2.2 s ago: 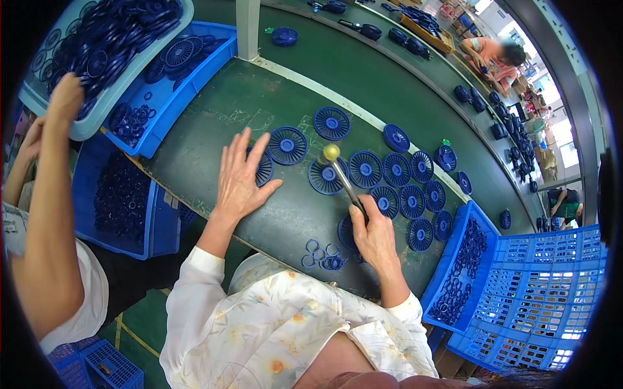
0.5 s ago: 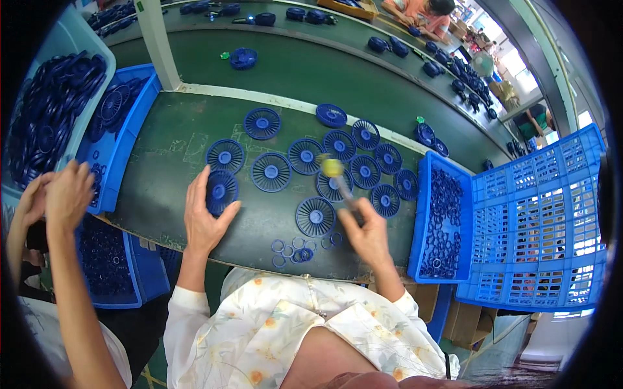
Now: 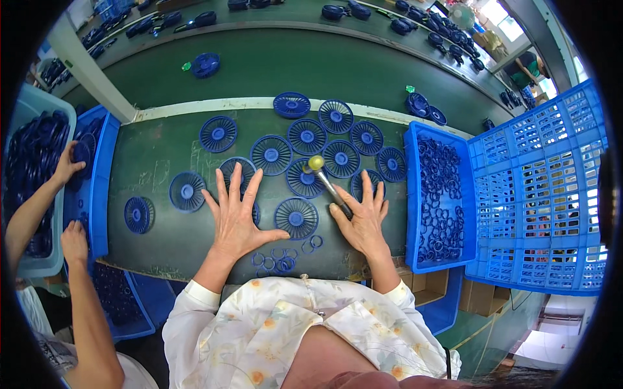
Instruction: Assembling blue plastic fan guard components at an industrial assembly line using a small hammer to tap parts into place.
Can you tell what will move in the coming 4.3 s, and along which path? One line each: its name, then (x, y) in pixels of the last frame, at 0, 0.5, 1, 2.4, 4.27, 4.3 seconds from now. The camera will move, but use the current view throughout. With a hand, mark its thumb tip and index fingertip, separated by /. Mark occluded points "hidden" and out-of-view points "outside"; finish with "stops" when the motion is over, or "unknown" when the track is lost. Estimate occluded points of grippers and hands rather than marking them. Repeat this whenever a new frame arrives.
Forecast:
small hammer with yellow head: (329, 187) (330, 92) (359, 126) (369, 130) (455, 230) (455, 230)
blue round fan guard: (237, 175) (257, 75) hidden hidden hidden hidden
blue round fan guard: (271, 155) (286, 63) hidden hidden hidden hidden
blue round fan guard: (306, 178) (308, 83) hidden hidden hidden hidden
blue round fan guard: (341, 159) (335, 78) (361, 77) hidden hidden hidden
blue round fan guard: (366, 138) (371, 92) (388, 96) hidden hidden hidden
blue round fan guard: (391, 164) (391, 164) (393, 134) hidden hidden hidden
blue round fan guard: (366, 185) (348, 95) (362, 98) hidden hidden hidden
blue round fan guard: (296, 218) (298, 105) (312, 88) hidden hidden hidden
left hand: (284, 235)/(258, 170) (287, 98)/(282, 69) (245, 158)/(225, 116) (175, 194)/(145, 187) (289, 205)/(281, 162) (284, 216)/(274, 171)
right hand: (332, 209)/(334, 189) (333, 112)/(336, 98) (353, 147)/(362, 134) (354, 155)/(354, 146) (455, 244)/(460, 240) (455, 245)/(460, 240)

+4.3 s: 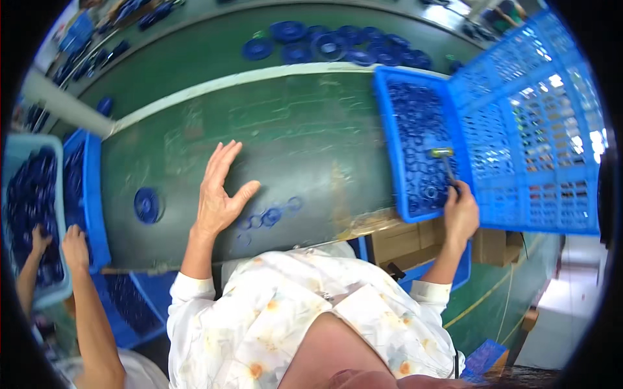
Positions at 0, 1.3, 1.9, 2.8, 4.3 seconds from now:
stack of blue fan guards: hidden (76, 188) (80, 186) (149, 127) (189, 137)
left hand: (256, 187)/(236, 145) (71, 178)/(75, 193) (81, 172)/(79, 197) (159, 128)/(155, 115) (83, 145)/(81, 162)
right hand: (452, 188)/(457, 182) (302, 181)/(308, 150) (315, 181)/(316, 155) (311, 179)/(312, 156) (322, 185)/(324, 167)

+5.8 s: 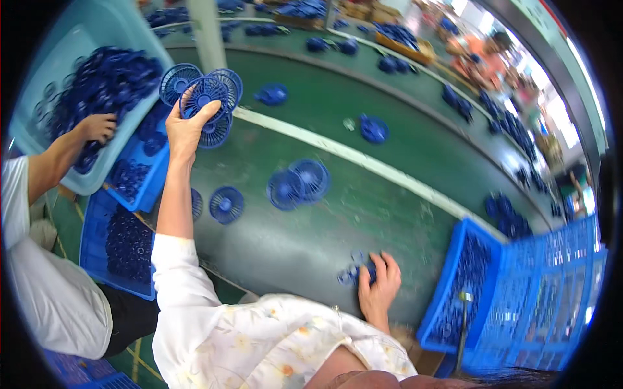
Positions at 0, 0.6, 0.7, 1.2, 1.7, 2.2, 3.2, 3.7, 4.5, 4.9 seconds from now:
bunch of blue fan guards: (204, 102) (346, 206) (345, 202) hidden hidden hidden hidden hidden hidden hidden
blue round fan guard: hidden hidden hidden (333, 235) (346, 254) (360, 260) (362, 276) (362, 287) (432, 221) (431, 221)
small blue ring: hidden hidden hidden (391, 268) (386, 272) (380, 273) (361, 274) hidden hidden hidden
left hand: (219, 106)/(205, 89) (352, 216)/(335, 188) (350, 213)/(331, 183) (333, 228)/(338, 223) (340, 243)/(347, 243) (350, 247)/(358, 249) (355, 265)/(362, 265) (363, 277)/(364, 275) (350, 243)/(353, 222) (349, 230)/(345, 224)
right hand: (363, 272)/(373, 258) (361, 269)/(372, 258) (362, 269)/(372, 258) (387, 269)/(391, 261) (386, 271)/(387, 261) (375, 282)/(383, 267) (361, 281)/(367, 272) (362, 291)/(370, 278) (426, 233)/(430, 222) (369, 267)/(370, 262)

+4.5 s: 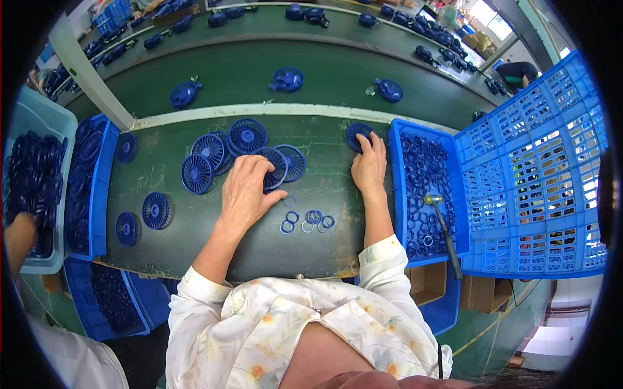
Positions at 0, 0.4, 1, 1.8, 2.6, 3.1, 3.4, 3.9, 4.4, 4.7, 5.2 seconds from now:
blue round fan guard: (270, 167) (266, 162) (256, 192) (274, 196) (283, 204) (298, 158) (322, 135) stops
blue round fan guard: (288, 162) (288, 162) (288, 162) (288, 162) (288, 162) (288, 163) (288, 163) (288, 163) (296, 169) (306, 184) (305, 204)
small blue ring: (327, 222) (320, 211) (309, 194) (305, 201) (283, 201) hidden hidden hidden hidden hidden hidden
small blue ring: hidden hidden hidden hidden hidden (326, 221) (326, 220) (325, 224) (335, 215) (341, 210) (312, 206)
left hand: (278, 192)/(271, 169) (270, 179)/(261, 175) (256, 190)/(249, 195) (259, 193)/(268, 185) (273, 206)/(277, 195) (300, 161)/(294, 147) (314, 139)/(316, 130) (295, 179)/(294, 138) (296, 180)/(299, 154) (306, 186)/(304, 166) (293, 198)/(298, 195)
right hand: (359, 152)/(359, 139) (308, 207)/(307, 202) (311, 192)/(309, 187) (305, 206)/(302, 191) (286, 209)/(287, 196) (332, 189)/(338, 176) (329, 230)/(330, 222) (329, 231)/(331, 224) (334, 224)/(334, 218) (339, 218)/(338, 201) (313, 214)/(316, 198)

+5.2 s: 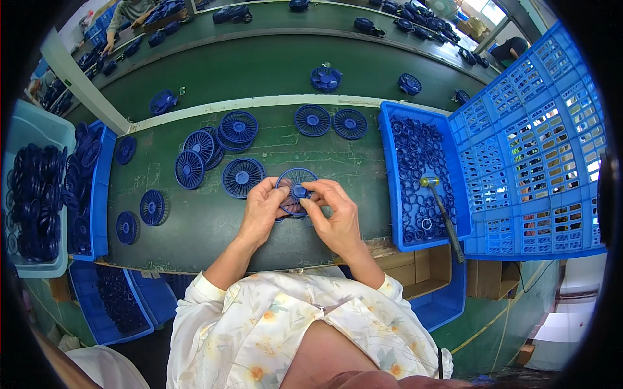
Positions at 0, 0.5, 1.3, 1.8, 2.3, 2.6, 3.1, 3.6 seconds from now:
blue round fan guard: (296, 192) (302, 196) (348, 167) (357, 164) stops
blue round fan guard: (238, 126) (238, 126) (238, 126) (240, 127) (251, 127) (281, 155) (286, 175) (289, 185)
small blue ring: hidden hidden hidden (311, 222) (326, 208) (328, 204) (308, 186) (297, 185)
left hand: (285, 187)/(290, 184) (295, 196)/(299, 185) (313, 168)/(307, 148) (245, 140)/(224, 114) (243, 141)/(246, 114) (272, 170)/(277, 150) (287, 191)/(272, 157) (278, 186)/(284, 176)
right hand: (305, 201)/(307, 185) (304, 201)/(307, 190) (344, 174)/(348, 163) (313, 233)/(317, 223) (330, 205)/(327, 201) (328, 202)/(325, 195) (306, 194)/(309, 176) (299, 194)/(299, 178)

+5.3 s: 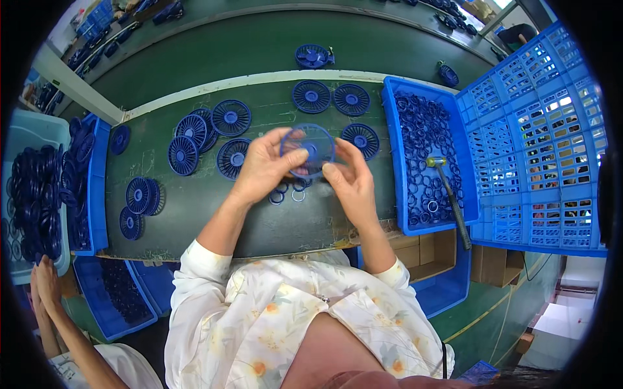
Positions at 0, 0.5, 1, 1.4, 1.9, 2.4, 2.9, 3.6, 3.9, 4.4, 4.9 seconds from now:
blue round fan guard: (308, 151) (313, 162) (310, 135) stops
blue round fan guard: (231, 118) (231, 118) (231, 118) (232, 118) (267, 142) (277, 169) (280, 172) (264, 95) stops
blue round fan guard: (237, 159) (237, 159) (237, 159) (237, 159) (237, 159) (237, 159) (237, 159) (237, 159) (240, 158) (248, 161) (267, 173)
small blue ring: hidden hidden (306, 180) (311, 183) (318, 169) (286, 169) hidden hidden hidden hidden hidden
small blue ring: hidden hidden hidden hidden hidden hidden hidden (318, 183) (330, 179) (301, 178) (276, 173)
left hand: (305, 153)/(305, 134) (314, 167)/(311, 143) (306, 150)/(320, 136) (249, 126)/(238, 101) (270, 142)/(271, 132) (266, 160)/(282, 160) (275, 150)/(286, 164) (270, 113)/(272, 94) (255, 163)/(252, 119) (241, 155)/(251, 149) (257, 165)/(272, 164)
right hand: (325, 168)/(329, 154) (314, 157)/(315, 150) (311, 191)/(312, 183) (313, 191)/(316, 186) (316, 178)/(317, 161) (289, 179)/(290, 161) (290, 177)/(288, 166) (321, 190)/(324, 185) (334, 179)/(334, 177) (304, 178)/(296, 165) (279, 183)/(279, 166)

